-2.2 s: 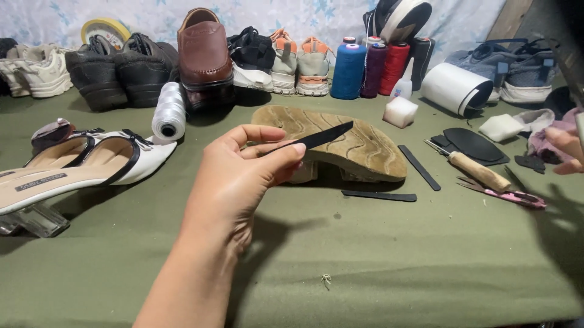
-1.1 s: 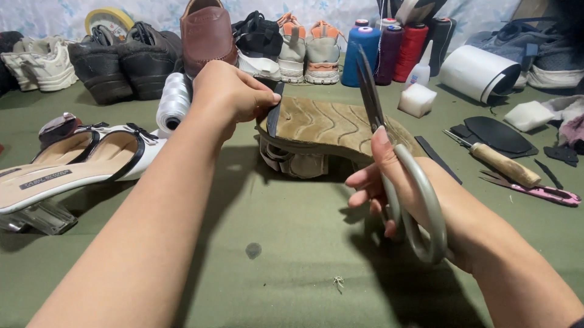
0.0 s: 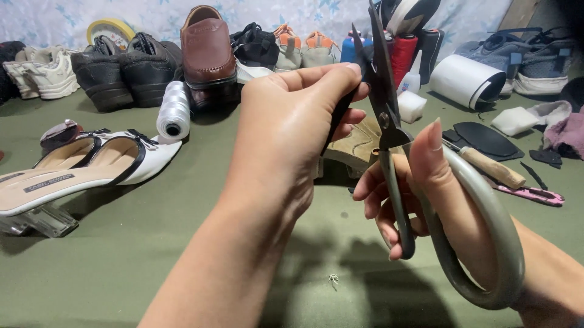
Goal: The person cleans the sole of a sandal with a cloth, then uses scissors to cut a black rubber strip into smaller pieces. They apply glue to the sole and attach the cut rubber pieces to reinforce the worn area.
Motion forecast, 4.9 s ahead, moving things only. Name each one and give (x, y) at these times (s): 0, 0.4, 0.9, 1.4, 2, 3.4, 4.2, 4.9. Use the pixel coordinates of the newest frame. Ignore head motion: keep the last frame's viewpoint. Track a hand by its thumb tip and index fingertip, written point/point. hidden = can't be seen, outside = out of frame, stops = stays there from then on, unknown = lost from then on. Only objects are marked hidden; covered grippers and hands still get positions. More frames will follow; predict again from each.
black rubber strip: (343, 108) (355, 121) (346, 118) (346, 91) (351, 95) (261, 113) (274, 144) (267, 121)
large scissors with grey loop handles: (392, 138) (388, 141) (396, 148) (405, 155) (423, 173) (440, 157) (434, 168) (443, 171)
left hand: (357, 73)/(363, 81) (365, 95)/(374, 101) (360, 96)/(365, 101) (337, 87)/(331, 86) (340, 76)/(294, 75) (258, 117)/(243, 115) (268, 123)/(253, 124) (272, 105)/(259, 105)
right hand: (436, 129)/(356, 203) (420, 134)/(353, 198) (439, 134)/(391, 221) (456, 145)/(411, 232) (465, 155)/(441, 249) (421, 164)/(389, 191) (412, 183)/(384, 202) (420, 187)/(391, 207)

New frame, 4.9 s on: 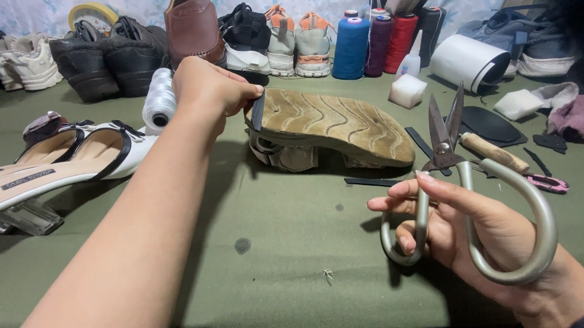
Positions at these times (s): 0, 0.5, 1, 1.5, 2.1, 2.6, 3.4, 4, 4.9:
black rubber strip: (258, 109) (260, 111) (264, 111) (270, 113) (269, 114) (333, 89) (338, 54) (388, 62) (408, 49)
large scissors with grey loop handles: (444, 160) (442, 162) (442, 164) (443, 166) (439, 166) (470, 70) (425, 117) (410, 140) (424, 146)
left hand: (263, 92)/(249, 92) (265, 95)/(249, 94) (268, 97)/(250, 93) (273, 95)/(252, 90) (275, 96)/(266, 90) (296, 77)/(289, 85) (341, 68)/(330, 56) (385, 63)/(383, 63) (405, 57)/(398, 62)
right hand: (420, 177)/(389, 199) (419, 181)/(388, 201) (420, 184)/(387, 204) (420, 185)/(388, 206) (419, 184)/(382, 209) (385, 97)/(389, 106) (485, 112)/(361, 170) (472, 130)/(354, 204) (468, 161)/(330, 180)

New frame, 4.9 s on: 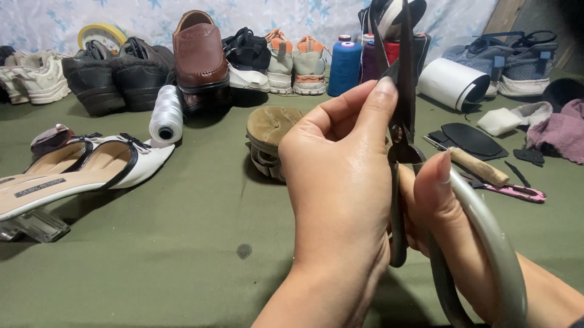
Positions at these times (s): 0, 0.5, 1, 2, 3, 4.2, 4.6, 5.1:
black rubber strip: (391, 75) (388, 78) (397, 78) (381, 80) (350, 120) (267, 125) (263, 117) (263, 123)
large scissors with grey loop handles: (405, 153) (421, 156) (426, 153) (440, 162) (540, 191) (498, 193) (486, 204) (520, 196)
left hand: (388, 81)/(383, 85) (384, 82)/(377, 82) (392, 85)/(379, 85) (371, 79)/(364, 70) (343, 125)/(338, 112) (264, 115)/(257, 116) (265, 120)/(240, 126) (253, 119)/(247, 111)
right hand: (437, 163)/(327, 185) (491, 153)/(417, 232) (508, 159)/(379, 223) (528, 169)/(446, 235) (571, 180)/(540, 247) (475, 214)/(488, 228) (462, 231)/(485, 242) (493, 227)/(519, 230)

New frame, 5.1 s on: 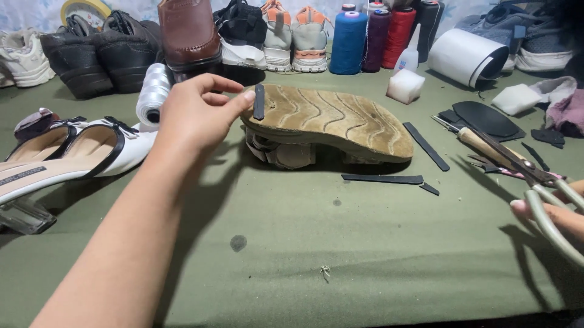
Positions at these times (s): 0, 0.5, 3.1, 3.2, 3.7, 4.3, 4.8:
black rubber strip: (259, 102) (264, 103) (264, 141) (261, 141) (264, 147) stops
large scissors with grey loop handles: (536, 178) (492, 169) (471, 176) stops
sandal with tan wavy sole: (328, 125) (328, 125) (332, 140) (330, 139) (329, 141) (327, 139) (331, 142)
left hand: (248, 97)/(241, 89) (264, 106)/(263, 88) (264, 151)/(252, 107) (261, 155)/(253, 106) (263, 162)/(259, 116) (262, 157)/(234, 104) (264, 152)/(238, 113)
right hand: (507, 212)/(535, 215) (472, 198)/(506, 202) outside (371, 32)/outside (287, 164)/(284, 103) (362, 86)/(357, 68) (429, 55)/(444, 51)

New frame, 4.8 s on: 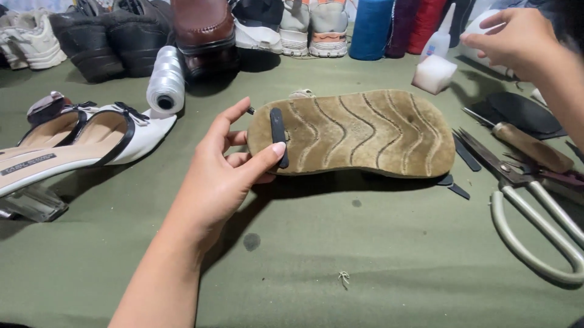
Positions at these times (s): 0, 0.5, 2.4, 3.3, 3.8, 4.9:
black rubber strip: (279, 138) (282, 140) (276, 136) (276, 136) (276, 136) (257, 101)
small white glue bottle: (437, 44) (437, 44) (330, 34) (354, 15) (392, 25) (385, 76)
left hand: (279, 145)/(252, 102) (274, 137)/(254, 104) (283, 22)/(298, 14) outside (297, 66)/(289, 62) (247, 97)/(254, 100)
right hand: (462, 39)/(480, 34) (432, 58)/(451, 50) (324, 45)/(330, 39) (340, 35)/(359, 21) (379, 32)/(384, 33) (379, 87)/(377, 77)

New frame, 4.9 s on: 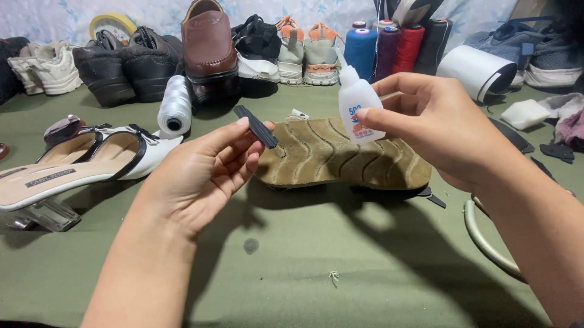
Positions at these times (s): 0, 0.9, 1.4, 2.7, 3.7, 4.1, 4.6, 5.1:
black rubber strip: (255, 127) (263, 140) (267, 144) (289, 115) (302, 112) (302, 110) (310, 100) (307, 97)
small white glue bottle: (360, 108) (371, 114) (362, 122) (366, 102) (366, 81) (368, 75) (368, 51) (366, 50)
left hand: (248, 124)/(254, 126) (259, 136)/(262, 141) (265, 135)/(257, 134) (281, 121)/(282, 113) (291, 119)/(294, 111) (291, 117)/(294, 109) (296, 106)/(297, 106) (294, 103)/(295, 103)
right hand: (357, 116)/(357, 108) (374, 119)/(370, 113) (364, 128)/(359, 122) (373, 107)/(367, 94) (363, 92)/(359, 62) (363, 86)/(362, 56) (365, 63)/(350, 39) (360, 61)/(344, 44)

